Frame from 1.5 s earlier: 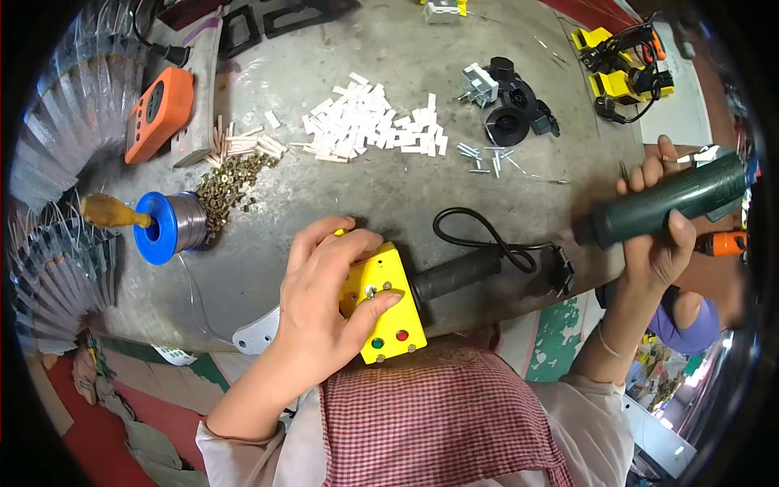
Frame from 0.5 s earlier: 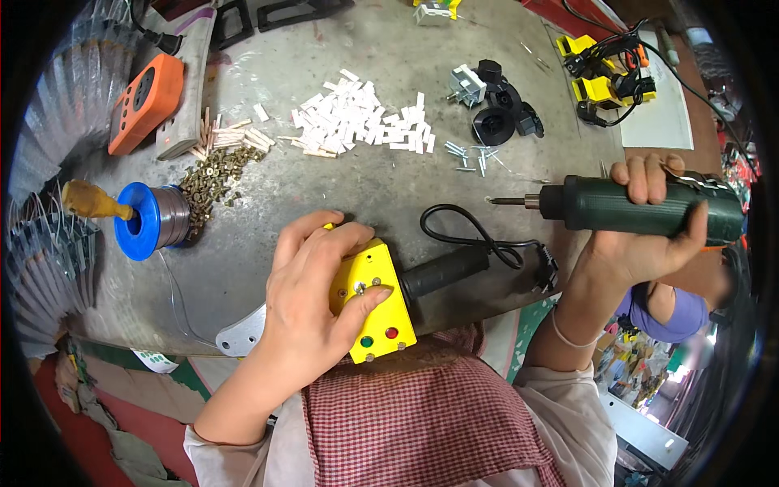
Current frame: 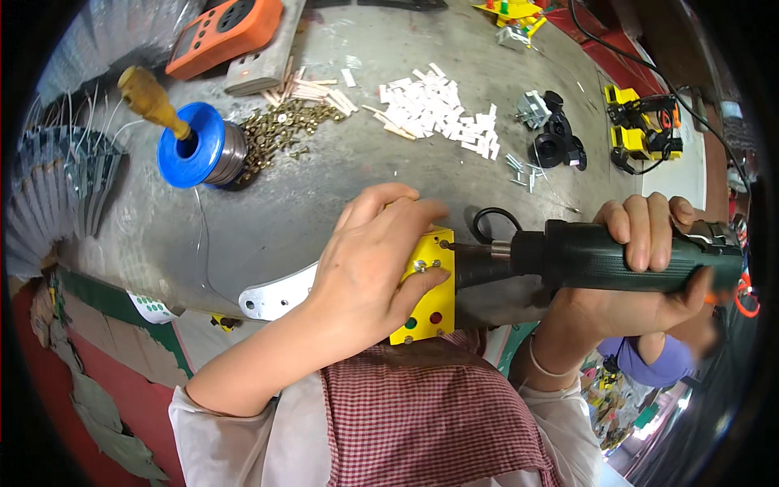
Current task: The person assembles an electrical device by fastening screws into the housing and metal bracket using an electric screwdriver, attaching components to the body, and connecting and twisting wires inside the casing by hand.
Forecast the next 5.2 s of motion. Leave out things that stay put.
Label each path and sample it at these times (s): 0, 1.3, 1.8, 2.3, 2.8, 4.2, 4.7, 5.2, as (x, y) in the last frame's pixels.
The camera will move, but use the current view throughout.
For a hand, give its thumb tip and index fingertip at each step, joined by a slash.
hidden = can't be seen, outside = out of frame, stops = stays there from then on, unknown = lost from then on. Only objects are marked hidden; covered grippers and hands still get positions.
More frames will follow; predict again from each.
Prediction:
yellow pipe welding device with metal plate and black handle: (428, 290) (438, 303) (437, 305) (440, 302) (440, 304) (444, 305) (440, 300) (444, 298)
dark green electric screwdriver: (621, 256) (607, 349) (622, 326) (593, 364) (586, 365) (585, 353) (589, 376) (581, 375)
left hand: (431, 273)/(441, 215) (444, 265)/(440, 232) (448, 266)/(442, 235) (448, 264)/(441, 234) (447, 265)/(444, 233) (451, 271)/(451, 234) (447, 273)/(448, 229) (447, 274)/(446, 237)
right hand: (710, 282)/(690, 203) (635, 480)/(709, 221) unknown

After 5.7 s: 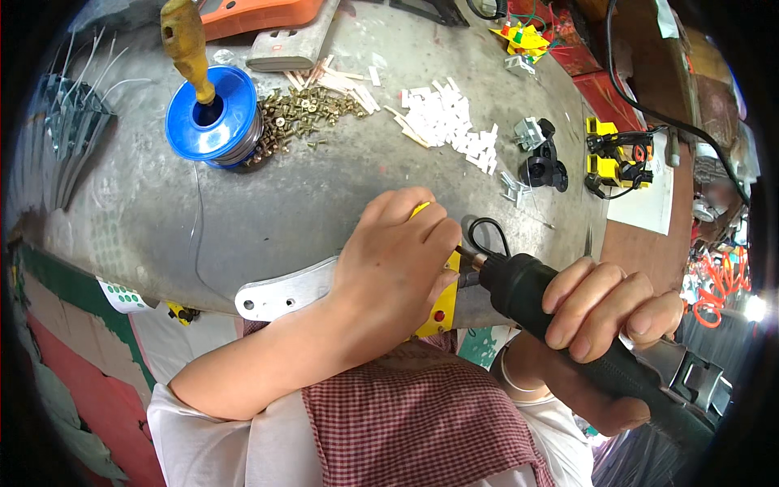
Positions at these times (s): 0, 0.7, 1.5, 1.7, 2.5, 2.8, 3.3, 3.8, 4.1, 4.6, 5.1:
dark green electric screwdriver: (594, 343) (596, 337) (597, 331) (600, 342) (586, 361) (590, 345) (600, 340) (602, 330) (608, 317) (607, 294) (609, 293)
small screw: hidden hidden hidden hidden hidden hidden (454, 247) (454, 247) (456, 241) (459, 217) (490, 254)
left hand: (447, 277)/(453, 242) (448, 276)/(455, 242) (449, 276)/(457, 239) (448, 273)/(460, 224) (445, 275)/(454, 240) (445, 275)/(455, 236) (431, 276)/(448, 227) (430, 272)/(444, 228) (435, 256)/(442, 232) (424, 223)/(418, 212) (453, 261)/(452, 233)
right hand: (608, 451)/(640, 337) (616, 458)/(649, 321) (614, 432)/(655, 309) (613, 453)/(642, 318) (597, 451)/(620, 353) (605, 425)/(638, 327) (635, 412)/(650, 334) (643, 398)/(655, 318) (646, 382)/(652, 297) (660, 338)/(655, 279) (667, 320)/(664, 272)

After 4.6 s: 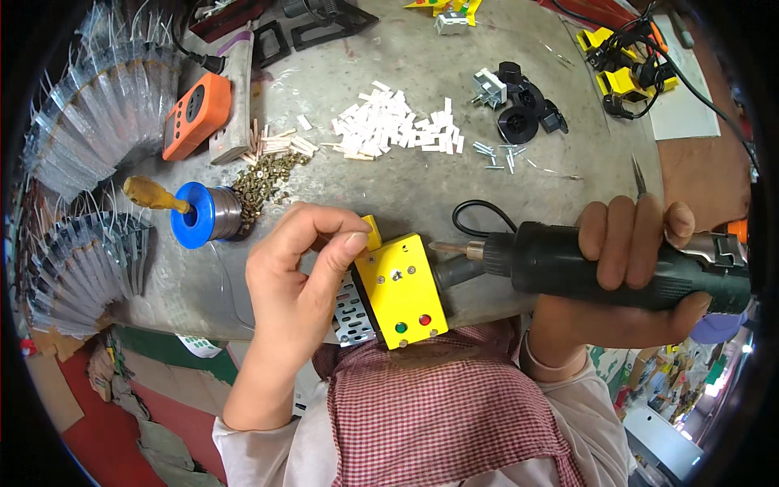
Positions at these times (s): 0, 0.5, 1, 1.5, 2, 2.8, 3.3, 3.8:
yellow pipe welding device with metal plate and black handle: (397, 290) (397, 290) (397, 290) (415, 295) (416, 297) (431, 294) stops
dark green electric screwdriver: (609, 265) (603, 266) (593, 237) (586, 310) (568, 335) (472, 412) (432, 430) (455, 396)
small screw: (369, 231) (387, 264) (400, 275) (394, 262) (379, 267) (301, 292) (288, 310) (311, 295)
left hand: (361, 242)/(355, 233) (381, 273)/(378, 246) (387, 276)/(378, 247) (414, 276)/(397, 211) (425, 276)/(408, 227) (426, 269)/(410, 241) (425, 264)/(418, 239) (430, 265)/(418, 241)
right hand: (705, 321)/(683, 222) (716, 287)/(692, 207) (697, 220)/(668, 169) (672, 378)/(661, 252) (636, 442)/(652, 293) outside/(501, 353) outside/(453, 347) outside/(470, 349)

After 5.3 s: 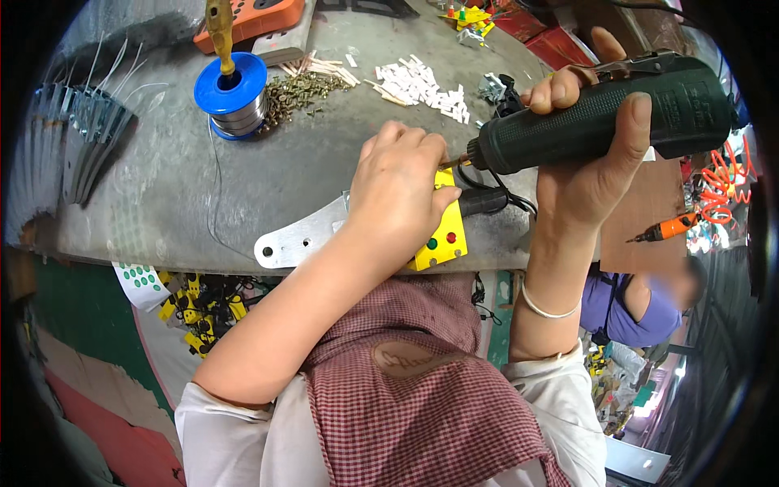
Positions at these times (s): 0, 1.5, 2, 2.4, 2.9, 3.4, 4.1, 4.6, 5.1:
yellow pipe welding device with metal plate and black handle: (441, 225) (444, 221) (443, 221) (444, 221) (446, 222) (446, 217) (430, 209) (427, 205) (429, 213)
dark green electric screwdriver: (599, 124) (608, 208) (587, 232) (587, 221) (582, 196) (570, 138) (587, 112) (554, 115) (593, 188)
left hand: (446, 189)/(439, 163) (446, 198)/(438, 171) (443, 197)/(436, 170) (446, 199)/(437, 171) (446, 197)/(438, 170) (443, 195)/(443, 142) (422, 279)/(430, 231) (421, 277)/(428, 232) (422, 278)/(428, 220)
right hand: (655, 116)/(583, 37) (654, 276)/(602, 144) (642, 322)/(618, 199) (650, 308)/(622, 181) (666, 262)/(612, 135) (670, 156)/(575, 67) (675, 121)/(565, 21) (678, 197)/(555, 64) (733, 236)/(668, 72)

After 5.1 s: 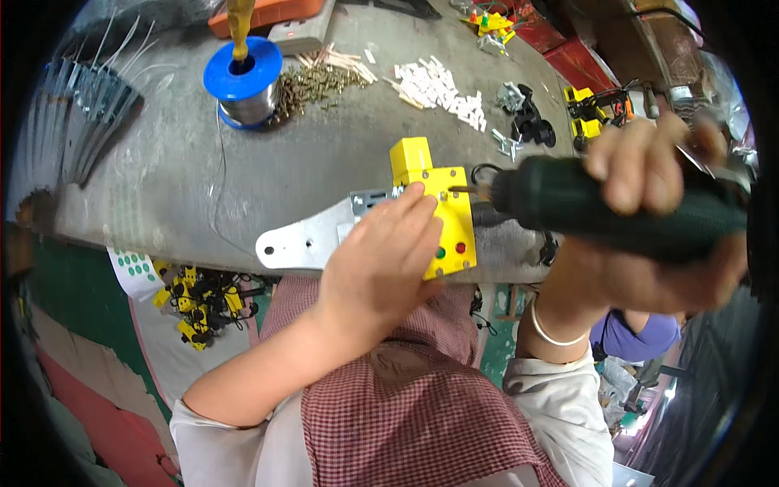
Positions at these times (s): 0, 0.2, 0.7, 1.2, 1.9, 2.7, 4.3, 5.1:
yellow pipe welding device with metal plate and black handle: (443, 219) (442, 224) (442, 226) (443, 227) (446, 217) (470, 225) (262, 198) (253, 188)
dark green electric screwdriver: (615, 207) (604, 300) (565, 327) (596, 318) (602, 298) (599, 200) stops
black power cord with plug: (548, 248) (548, 248) (548, 248) (548, 248) (548, 248) (548, 248) outside outside
left hand: (428, 285)/(439, 226) (421, 283)/(438, 224) (429, 280)/(439, 225) (435, 280)/(441, 223) (444, 275)/(446, 226) (549, 458)/(517, 477) (264, 290)/(209, 202) (269, 280)/(198, 197)
right hand: (742, 264)/(696, 98) (679, 382)/(672, 240) (614, 438)/(619, 282) (666, 393)/(663, 254) (652, 384)/(642, 269) (589, 201)/(602, 190) outside outside

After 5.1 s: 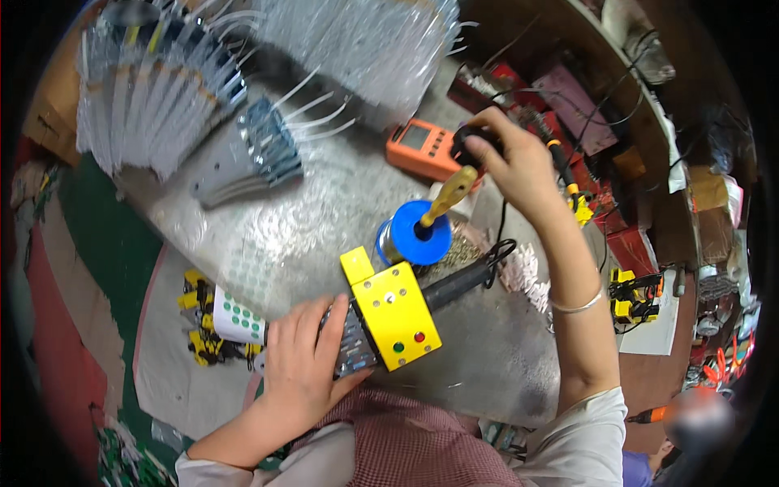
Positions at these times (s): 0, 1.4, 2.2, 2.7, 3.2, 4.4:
yellow pipe welding device with metal plate and black handle: (392, 317) (391, 314) (405, 312) (419, 315) (419, 315) (422, 322)
black round knob: hidden hidden (587, 318) (492, 370) (329, 312) (297, 273)
left hand: (359, 375)/(343, 301) (354, 370)/(333, 300) (338, 366)/(341, 359) (448, 402)/(468, 375) (324, 330)/(323, 290) (320, 296)/(313, 247)
right hand: (471, 141)/(476, 128) (462, 149)/(473, 135) (567, 317)/(576, 303) (489, 358)/(479, 364) (480, 307)/(460, 296) (429, 279)/(419, 269)

